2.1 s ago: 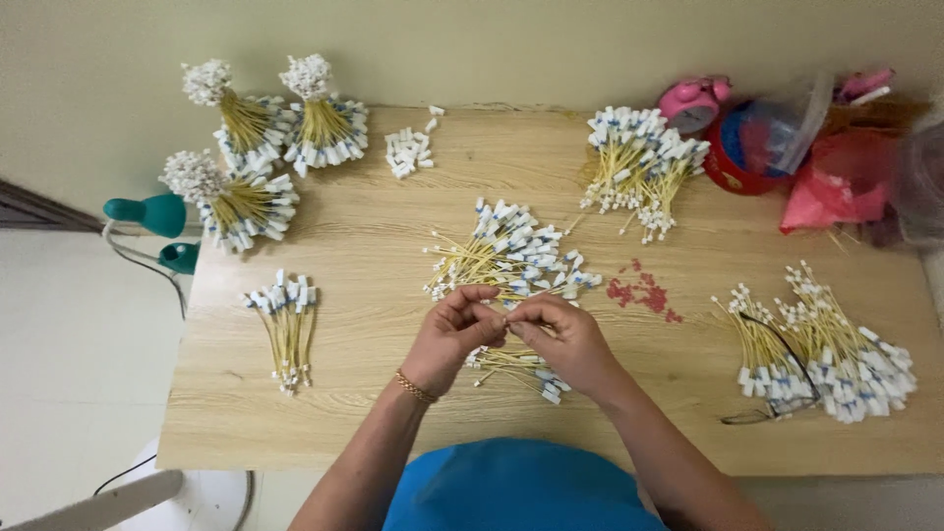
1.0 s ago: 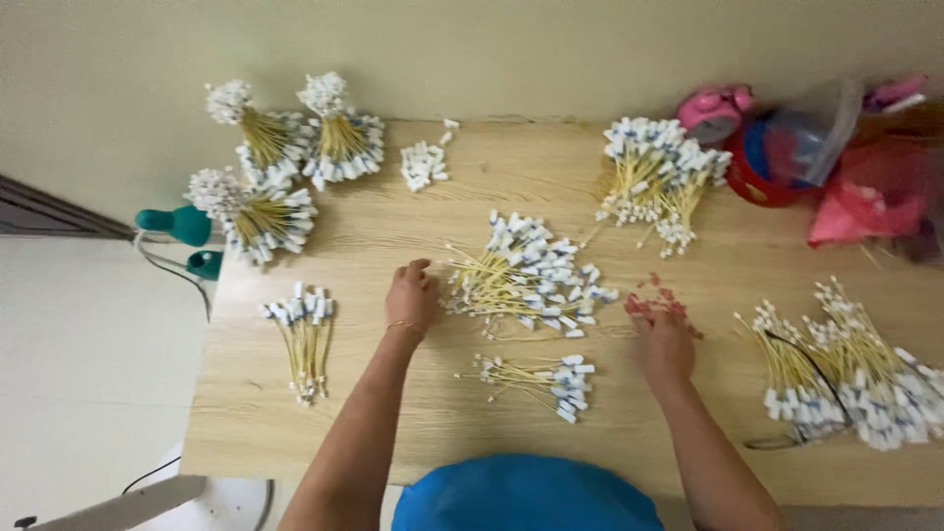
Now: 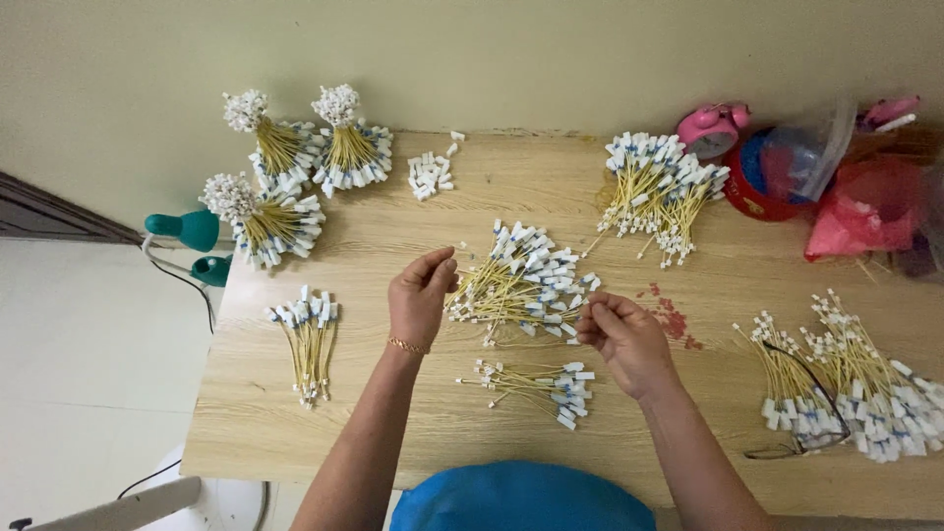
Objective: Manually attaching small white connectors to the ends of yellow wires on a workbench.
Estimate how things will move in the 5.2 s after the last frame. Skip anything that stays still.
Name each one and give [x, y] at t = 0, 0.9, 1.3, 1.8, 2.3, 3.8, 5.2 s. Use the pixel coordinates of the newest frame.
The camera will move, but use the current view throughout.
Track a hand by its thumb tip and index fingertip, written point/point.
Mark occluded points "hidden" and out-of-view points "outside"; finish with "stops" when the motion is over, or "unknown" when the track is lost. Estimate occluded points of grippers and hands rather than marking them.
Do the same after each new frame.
yellow wire with white connectors: [460, 270] [509, 308] [516, 315] [517, 320] [522, 329] hidden hidden
yellow wire with white connectors: hidden hidden hidden hidden hidden [484, 310] [511, 318]
left hand: [453, 265]/[454, 255] [492, 307]/[494, 299] [507, 322]/[506, 303] [512, 327]/[514, 301] [512, 331]/[514, 307] [473, 318]/[471, 314] [502, 325]/[500, 311]
right hand: [600, 307]/[590, 301] [529, 325]/[522, 318] [524, 326]/[526, 317] [525, 335]/[527, 330] [528, 337]/[527, 334] [594, 313]/[590, 306] [516, 332]/[519, 327]

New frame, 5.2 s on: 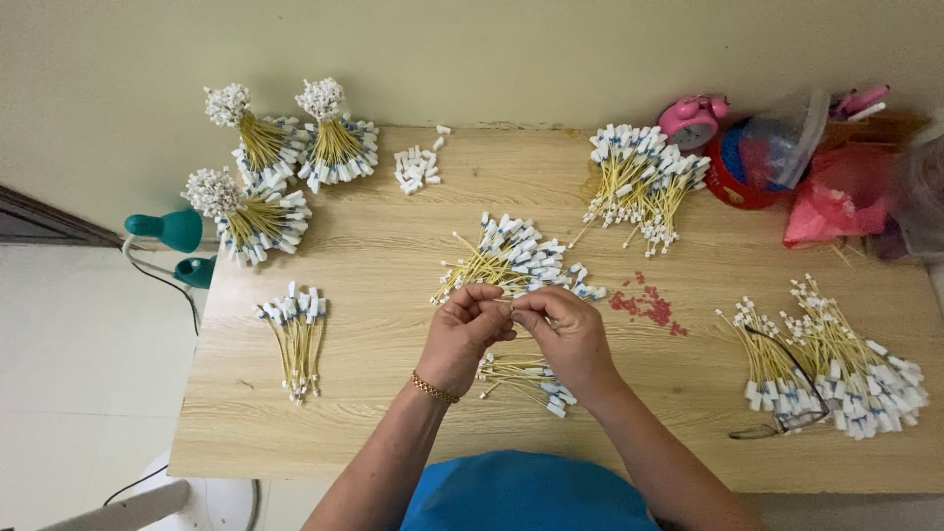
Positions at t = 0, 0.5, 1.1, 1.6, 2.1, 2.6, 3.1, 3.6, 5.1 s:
yellow wire with white connectors: [509, 302] [511, 310] [516, 357] hidden hidden hidden hidden hidden hidden
yellow wire with white connectors: hidden hidden hidden [518, 340] [520, 316] [519, 310] [524, 312] [506, 333] hidden
left hand: [501, 309]/[498, 296] [501, 315]/[500, 304] [467, 349]/[465, 346] [484, 339]/[482, 335] [502, 312]/[504, 309] [504, 313]/[512, 304] [507, 313]/[514, 307] [497, 329]/[505, 329] [476, 270]/[471, 265]
right hand: [514, 315]/[517, 310] [519, 319]/[515, 315] [625, 320]/[628, 322] [632, 319]/[642, 327] [561, 315]/[552, 315] [538, 317]/[531, 313] [542, 317]/[537, 312] [556, 319]/[550, 315] [598, 332]/[593, 324]

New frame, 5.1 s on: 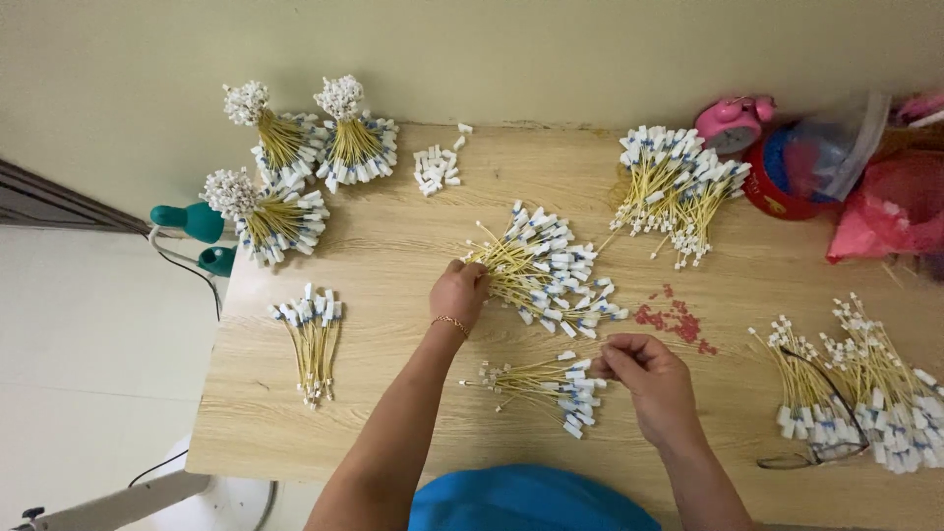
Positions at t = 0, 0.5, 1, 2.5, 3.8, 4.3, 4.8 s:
yellow wire with white connectors: hidden hidden hidden [507, 282] [508, 339] hidden hidden
yellow wire with white connectors: hidden hidden hidden hidden hidden [484, 271] [457, 208]
left hand: [487, 277]/[481, 270] [499, 272]/[495, 270] [480, 231]/[489, 208] [494, 287]/[493, 269] [495, 337]/[498, 323] [472, 279]/[466, 279] [445, 242]/[440, 239]
right hand: [613, 351]/[608, 343] [598, 347]/[593, 340] [620, 349]/[616, 344] [518, 298]/[516, 285] [510, 349]/[511, 347] [607, 347]/[607, 337] [637, 325]/[643, 315]

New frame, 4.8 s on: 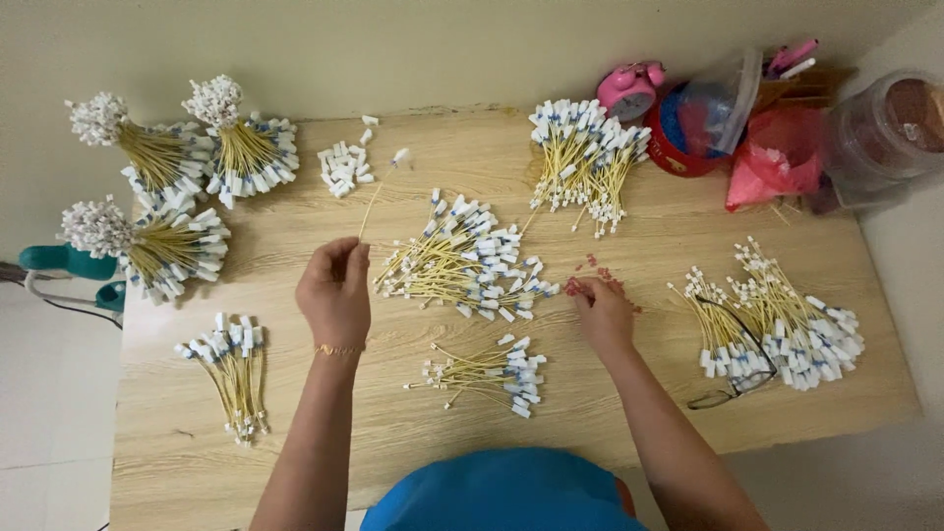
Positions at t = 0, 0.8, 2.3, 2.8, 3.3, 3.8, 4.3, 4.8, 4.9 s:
yellow wire with white connectors: [370, 208] [401, 289] [459, 324] [459, 340] [456, 339] [462, 355] [455, 361] [469, 362] hidden
left hand: [364, 247]/[357, 244] [385, 315]/[387, 308] [444, 335]/[444, 322] [447, 338]/[446, 323] [450, 344]/[444, 320] [448, 355]/[445, 322] [445, 380]/[442, 351] [433, 374]/[425, 362] [416, 353]/[410, 349]
right hand: [575, 295]/[580, 284] [562, 328]/[567, 322] [481, 336]/[474, 330] [471, 350]/[464, 343] [462, 354]/[463, 346] [464, 365]/[462, 357] [461, 380]/[457, 377] [475, 361]/[473, 358] [511, 333]/[509, 327]

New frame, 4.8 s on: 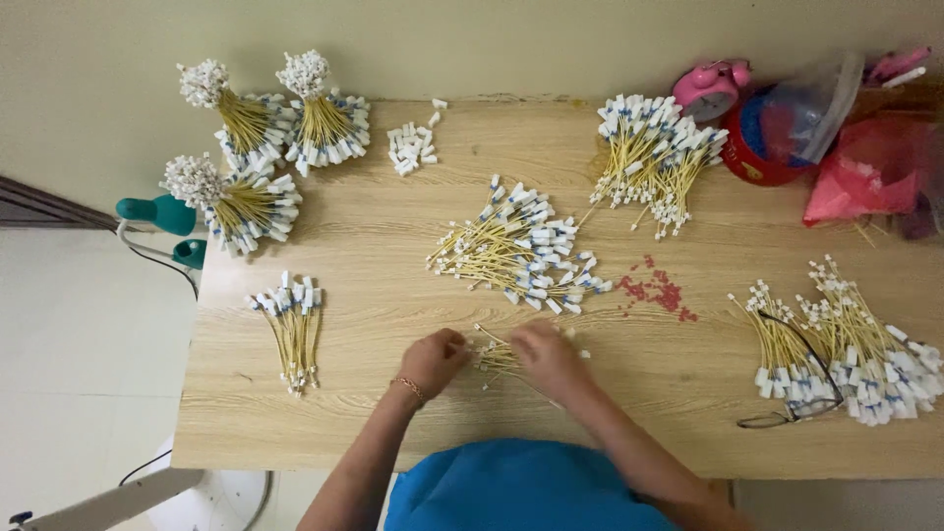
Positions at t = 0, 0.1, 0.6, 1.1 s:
left hand: [468, 352]/[462, 340] [454, 330]/[449, 326] [445, 247]/[453, 230] [441, 218]/[443, 214]
right hand: [511, 344]/[508, 342] [549, 322]/[548, 316] [648, 328]/[652, 318] [611, 305]/[618, 301]

